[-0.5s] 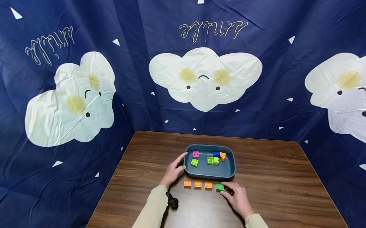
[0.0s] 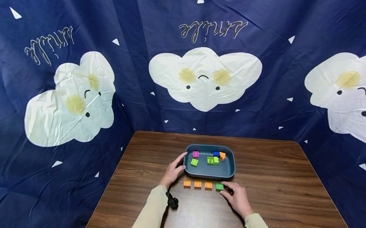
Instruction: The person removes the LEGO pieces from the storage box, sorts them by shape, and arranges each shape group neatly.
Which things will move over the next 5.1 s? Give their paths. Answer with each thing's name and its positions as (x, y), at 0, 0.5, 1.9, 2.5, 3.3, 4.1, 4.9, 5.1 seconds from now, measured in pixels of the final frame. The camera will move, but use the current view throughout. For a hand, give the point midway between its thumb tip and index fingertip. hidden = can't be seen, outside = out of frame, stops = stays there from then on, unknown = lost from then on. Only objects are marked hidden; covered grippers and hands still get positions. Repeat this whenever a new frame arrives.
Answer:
right hand: (216, 189) (216, 189) (216, 189) (216, 189) (219, 190) (221, 164) (215, 161) (214, 161)

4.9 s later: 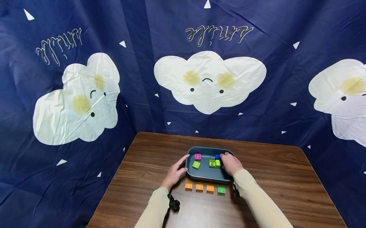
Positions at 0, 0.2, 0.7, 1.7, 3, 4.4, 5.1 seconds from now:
orange LEGO brick: hidden hidden hidden (218, 163) (234, 189) stops
right hand: (217, 164) (217, 164) (216, 164) (213, 164) (231, 191) (230, 194) (230, 194)

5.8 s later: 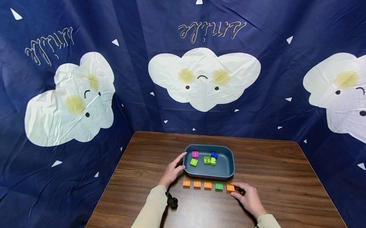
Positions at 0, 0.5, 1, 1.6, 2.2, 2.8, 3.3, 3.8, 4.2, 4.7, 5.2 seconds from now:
right hand: (227, 190) (227, 190) (227, 190) (227, 190) (227, 190) (235, 185) (226, 166) (209, 162) (206, 164) stops

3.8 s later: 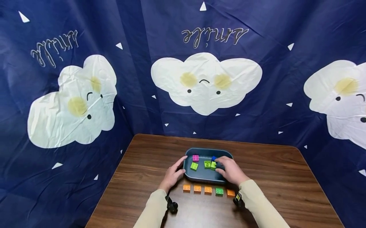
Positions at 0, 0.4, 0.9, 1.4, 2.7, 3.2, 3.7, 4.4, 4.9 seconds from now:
lime green square LEGO brick: (213, 165) (213, 165) (213, 167) (212, 166) (196, 191) (188, 200) stops
right hand: (210, 166) (207, 167) (207, 171) (205, 169) (191, 192) (183, 202) stops

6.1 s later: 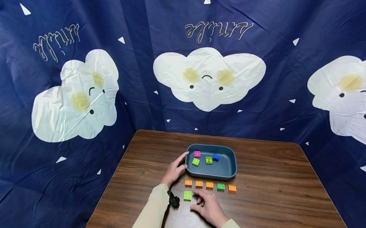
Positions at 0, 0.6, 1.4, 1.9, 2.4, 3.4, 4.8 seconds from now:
blue square LEGO brick: (216, 157) (216, 157) (215, 157) (216, 159) (217, 159) (210, 178) (199, 195)
right hand: (186, 200) (205, 172) (208, 158) (210, 163) (211, 160) (206, 181) (195, 197)

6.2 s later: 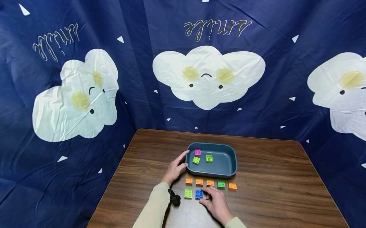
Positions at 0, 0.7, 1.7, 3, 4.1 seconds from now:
right hand: (195, 197) (195, 197) (198, 191) (204, 159) (202, 163)

